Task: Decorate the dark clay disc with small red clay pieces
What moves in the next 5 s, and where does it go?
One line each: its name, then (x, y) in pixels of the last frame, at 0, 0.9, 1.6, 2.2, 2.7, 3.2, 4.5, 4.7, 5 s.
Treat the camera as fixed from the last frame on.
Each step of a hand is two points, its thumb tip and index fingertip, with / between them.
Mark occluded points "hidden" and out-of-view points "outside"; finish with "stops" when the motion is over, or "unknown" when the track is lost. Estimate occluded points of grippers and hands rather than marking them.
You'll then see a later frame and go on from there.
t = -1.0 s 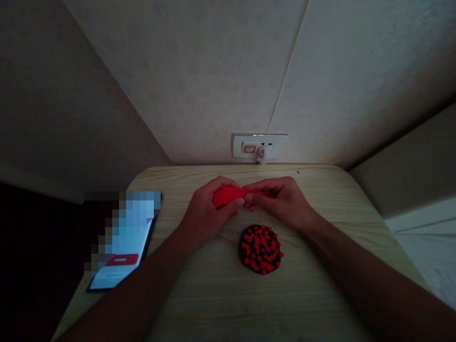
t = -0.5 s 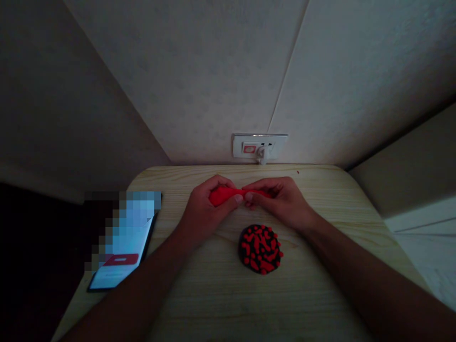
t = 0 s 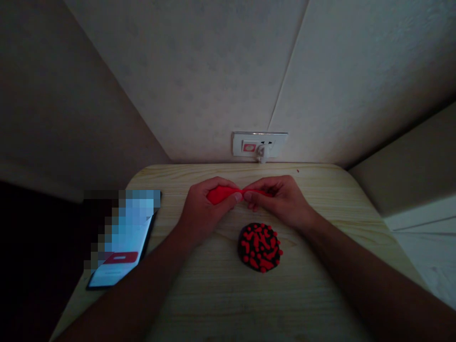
tapered red clay lump: (222, 194) (233, 199) stops
small red clay strip: (249, 191) (261, 168) outside outside outside (268, 332) (265, 302) (262, 312) (258, 318)
left hand: (240, 194)/(238, 192) (237, 192)/(237, 181) (249, 327)/(253, 341) outside outside (261, 337)/(257, 307) (265, 295)/(267, 307) (266, 307)/(264, 308) (262, 304)/(260, 319)
right hand: (243, 198)/(242, 195) (258, 172)/(261, 168) outside/(260, 341) outside outside outside/(265, 337) (267, 335)/(271, 312) outside/(267, 320) outside/(267, 325)

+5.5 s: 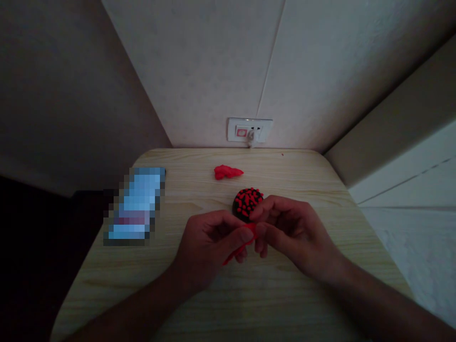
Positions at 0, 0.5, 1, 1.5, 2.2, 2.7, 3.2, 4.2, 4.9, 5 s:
small red clay strip: (246, 234) (248, 232) (245, 231) (238, 231) (236, 230) (237, 231) (237, 226) (240, 224) (247, 234) (243, 236)
left hand: (256, 231)/(250, 241) (252, 233)/(252, 236) (252, 235)/(246, 235) (254, 239)/(251, 236) (250, 233)/(248, 238) (247, 231)/(247, 242) (249, 231)/(245, 238) (250, 232)/(250, 235) (246, 233)/(249, 247) (245, 234)/(247, 249)
right hand: (248, 233)/(253, 227) (248, 230)/(249, 226) (248, 230)/(248, 226) (246, 232)/(250, 232) (246, 237)/(244, 228) (245, 235)/(243, 234) (246, 233)/(246, 230) (245, 235)/(247, 234) (247, 236)/(252, 239) (246, 236)/(246, 236)

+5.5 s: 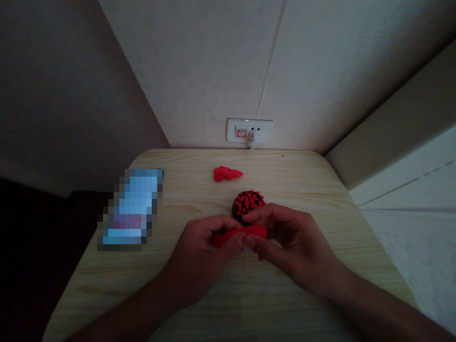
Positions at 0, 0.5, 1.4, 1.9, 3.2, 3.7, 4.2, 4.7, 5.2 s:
small red clay strip: (241, 233) (241, 229) (243, 236) (245, 237) (245, 230) (247, 233) (246, 232) (249, 227) (247, 235)
left hand: (247, 238)/(249, 244) (244, 231)/(247, 240) (246, 239)/(246, 251) (248, 237)/(251, 248) (248, 236)/(250, 237) (243, 231)/(247, 245) (249, 236)/(248, 243) (245, 230)/(249, 233) (247, 236)/(250, 243)
right hand: (242, 244)/(243, 229) (245, 238)/(243, 242) (244, 242)/(243, 237) (243, 242)/(249, 242) (244, 245)/(241, 232) (243, 249)/(239, 234) (244, 238)/(242, 234) (245, 239)/(239, 228) (246, 237)/(245, 240)

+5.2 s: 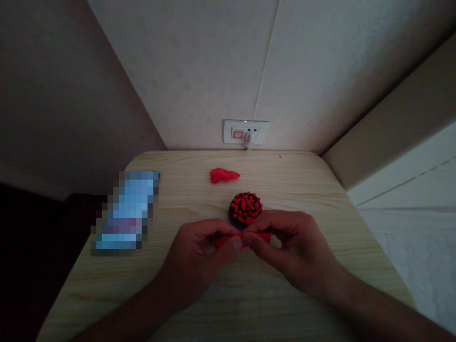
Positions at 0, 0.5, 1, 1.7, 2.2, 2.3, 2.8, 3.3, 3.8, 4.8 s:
small red clay strip: (243, 238) (243, 243) (244, 234) (248, 233) (246, 236) (245, 239) (246, 243) (248, 232) (249, 231) (250, 236)
left hand: (243, 239)/(246, 247) (240, 239)/(243, 249) (240, 235)/(243, 243) (240, 236)/(245, 240) (242, 240)/(245, 246) (241, 240)/(244, 250) (238, 237)/(240, 250) (243, 234)/(241, 244) (241, 231)/(245, 238) (240, 234)/(241, 244)
right hand: (242, 240)/(241, 244) (240, 245)/(236, 246) (238, 246)/(234, 236) (240, 248)/(240, 235) (242, 241)/(241, 242) (243, 240)/(243, 245) (239, 245)/(240, 246) (241, 240)/(237, 226) (243, 236)/(240, 236) (239, 250)/(233, 238)

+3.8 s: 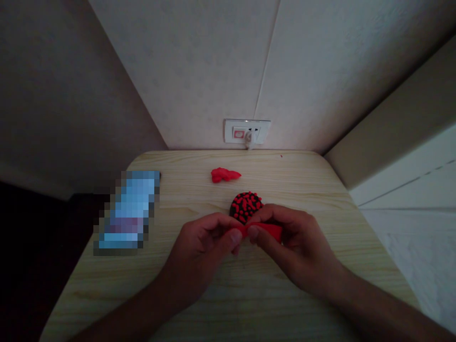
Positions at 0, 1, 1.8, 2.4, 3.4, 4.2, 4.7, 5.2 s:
left hand: (242, 231)/(246, 238) (241, 234)/(242, 244) (250, 244)/(248, 243) (244, 237)/(244, 244) (239, 230)/(242, 239) (239, 233)/(242, 239) (238, 238)/(241, 243) (237, 237)/(243, 243)
right hand: (244, 236)/(241, 236) (240, 251)/(235, 238) (239, 244)/(239, 236) (241, 247)/(241, 230) (237, 246)/(237, 238) (239, 246)/(242, 240) (238, 248)/(239, 246) (239, 243)/(237, 237)

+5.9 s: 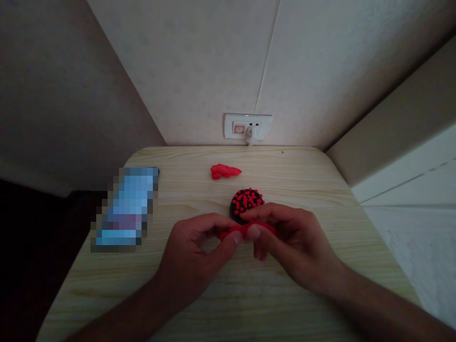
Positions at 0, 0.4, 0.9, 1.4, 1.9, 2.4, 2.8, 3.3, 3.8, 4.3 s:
small red clay strip: (247, 230) (245, 226) (244, 230) (244, 229) (245, 235) (243, 241) (245, 238) (245, 231) stops
right hand: (245, 231)/(240, 227) (240, 240)/(242, 233) (239, 248)/(242, 244) (236, 245)/(245, 250) (239, 244)/(244, 243) (238, 243)/(244, 246) (240, 240)/(245, 243) (238, 244)/(244, 246) (239, 242)/(244, 246) (240, 245)/(246, 251)

